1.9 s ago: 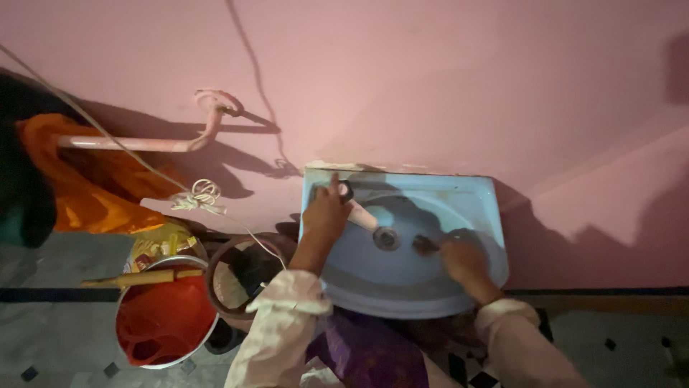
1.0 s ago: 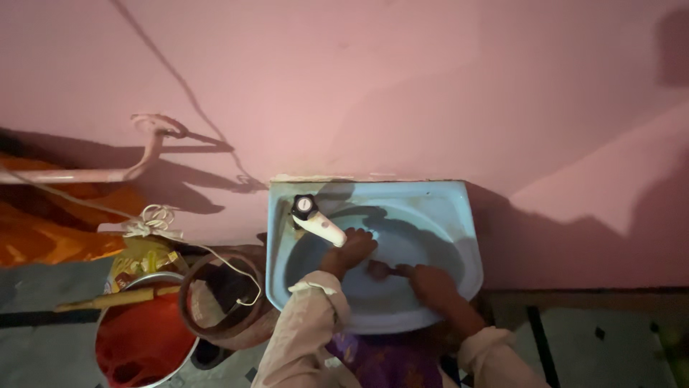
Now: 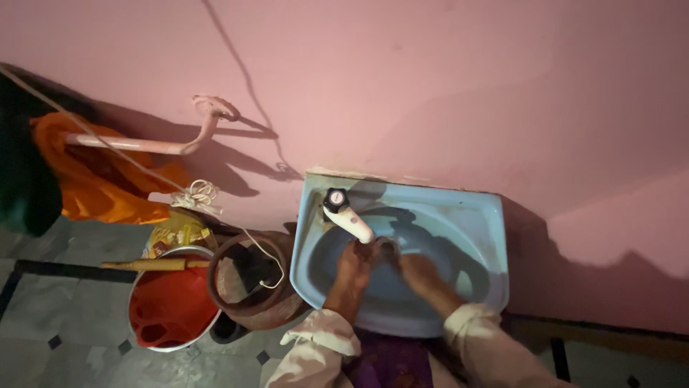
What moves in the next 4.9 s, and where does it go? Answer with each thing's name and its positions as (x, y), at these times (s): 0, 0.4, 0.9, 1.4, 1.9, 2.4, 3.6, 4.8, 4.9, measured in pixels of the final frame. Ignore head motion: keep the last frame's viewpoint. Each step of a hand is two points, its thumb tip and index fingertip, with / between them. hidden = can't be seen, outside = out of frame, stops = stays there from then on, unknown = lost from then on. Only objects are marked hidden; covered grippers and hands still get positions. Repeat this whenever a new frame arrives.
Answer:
red scrub brush: (388, 253) (373, 259) (392, 249) (384, 249) (360, 280) (441, 245) (391, 191) (458, 295) (422, 294)
black tap knob: (336, 198) (336, 198) (336, 198) (336, 198) (340, 201) (336, 192) (336, 193) (346, 190) (345, 187)
left hand: (354, 235)/(363, 234) (344, 231)/(360, 230) (343, 230)/(366, 235) (335, 236)/(327, 232) (354, 210)/(333, 192) (337, 205)/(341, 187) (335, 204)/(344, 187) (345, 197)/(348, 192) (344, 198)/(347, 193)
right hand: (392, 263)/(399, 271) (379, 266)/(377, 263) (408, 249)/(408, 252) (395, 255)/(388, 248) (373, 287)/(357, 273) (461, 252)/(450, 245) (411, 215)/(407, 203) (486, 303)/(478, 293) (441, 301)/(434, 296)

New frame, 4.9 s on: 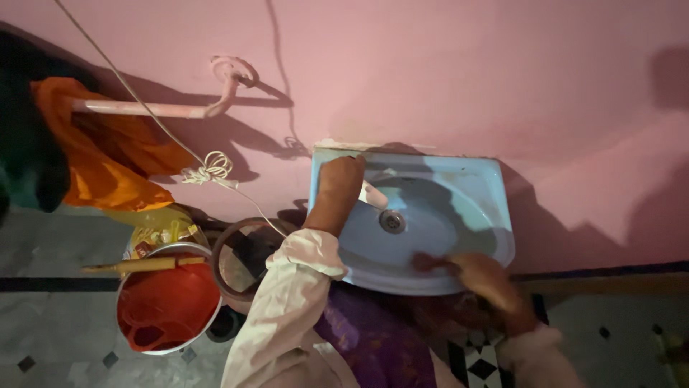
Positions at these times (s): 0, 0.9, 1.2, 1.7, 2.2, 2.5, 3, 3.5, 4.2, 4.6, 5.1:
red scrub brush: (431, 263) (389, 220) (402, 222) (452, 248) (409, 220) (374, 237) (461, 252) (446, 233) (447, 207) (387, 217) (397, 252)
right hand: (450, 266)/(441, 263) (402, 225)/(391, 216) (421, 226)/(420, 229) (458, 242)/(460, 243) (424, 222)/(424, 222) (388, 235)/(382, 240) (467, 245)/(468, 240) (451, 235)/(446, 231) (468, 219)/(453, 206) (397, 223)/(393, 219) (413, 253)/(402, 254)

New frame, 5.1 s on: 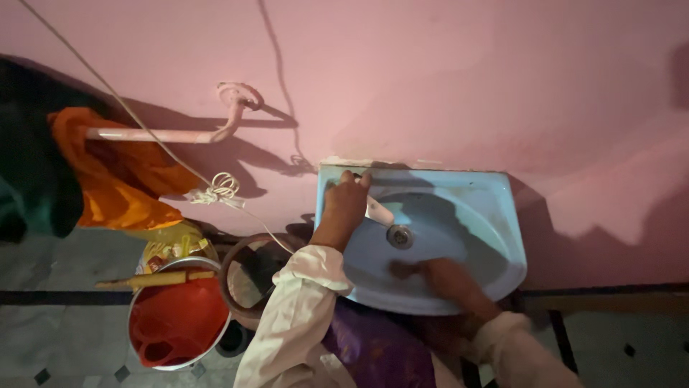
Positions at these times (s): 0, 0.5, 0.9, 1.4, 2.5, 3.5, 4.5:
red scrub brush: (406, 268) (356, 235) (403, 281) (370, 267) (409, 227) (407, 238) (368, 267)
right hand: (422, 269)/(411, 270) (360, 240)/(354, 226) (418, 279)/(413, 279) (396, 282)/(377, 267) (425, 235)/(413, 226) (423, 245)/(413, 240) (387, 272)/(382, 268)

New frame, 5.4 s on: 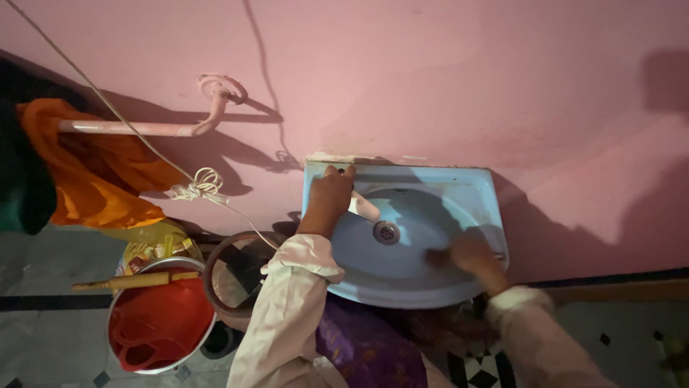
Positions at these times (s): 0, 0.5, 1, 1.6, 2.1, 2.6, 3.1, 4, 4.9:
red scrub brush: (439, 257) (360, 266) (362, 251) (364, 232) (444, 245) (466, 255) (408, 271) (445, 213) (374, 190)
right hand: (431, 262)/(446, 257) (383, 269)/(377, 265) (379, 258)/(369, 250) (370, 247)/(370, 244) (431, 237)/(453, 238) (460, 258)/(460, 257) (418, 272)/(409, 264) (465, 223)/(447, 211) (394, 200)/(387, 184)

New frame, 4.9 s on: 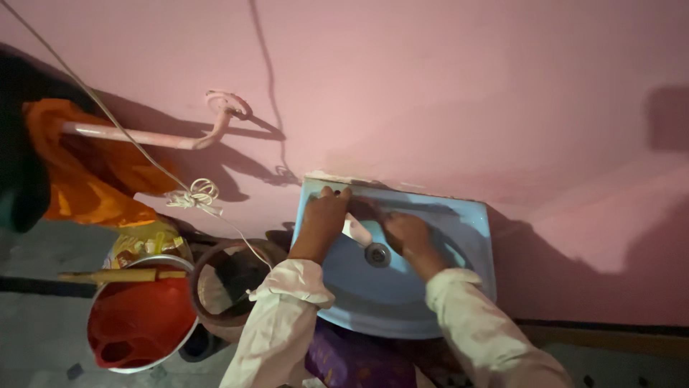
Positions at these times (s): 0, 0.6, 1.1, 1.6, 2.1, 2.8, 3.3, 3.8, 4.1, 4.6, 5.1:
red scrub brush: (367, 210) (453, 215) (374, 203) (393, 188) (420, 208) (465, 228) (477, 296) (439, 294) (433, 245) (444, 239) (421, 246)
left hand: (339, 208)/(344, 193) (341, 207)/(343, 197) (346, 207)/(333, 179) (339, 207)/(329, 180) (341, 214)/(331, 183) (340, 209)/(332, 181) (345, 211)/(338, 184) (345, 209)/(343, 187) (348, 211)/(345, 195) (346, 212)/(347, 191) (347, 212)/(350, 187)
right hand: (386, 222)/(381, 206) (470, 233)/(462, 216) (394, 211)/(385, 199) (410, 197)/(400, 185) (431, 210)/(431, 227) (484, 248)/(484, 243) (510, 314)/(506, 306) (460, 291)/(453, 298) (462, 257)/(442, 244) (475, 248)/(447, 240) (446, 255)/(439, 251)

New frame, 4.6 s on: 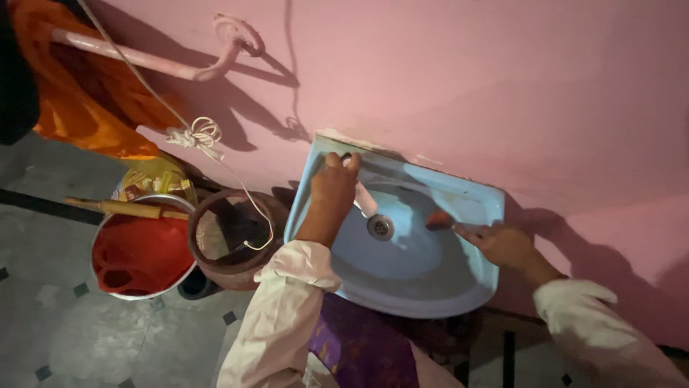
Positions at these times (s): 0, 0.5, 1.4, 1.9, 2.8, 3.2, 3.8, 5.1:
red scrub brush: (446, 223) (421, 227) (373, 265) (356, 262) (341, 207) (340, 211) (334, 232) (423, 267)
left hand: (346, 178)/(351, 156) (347, 178)/(354, 151) (233, 230)/(229, 224) (233, 238)/(228, 232) (200, 280)/(188, 276) (197, 278)/(188, 274) (230, 261)/(219, 256) (339, 184)/(353, 154)
right hand: (477, 237)/(448, 224) (444, 240)/(438, 235) (400, 268)/(387, 261) (381, 269)/(368, 260) (363, 222)/(362, 224) (364, 225)/(364, 226) (360, 235)/(353, 231) (436, 257)/(426, 256)

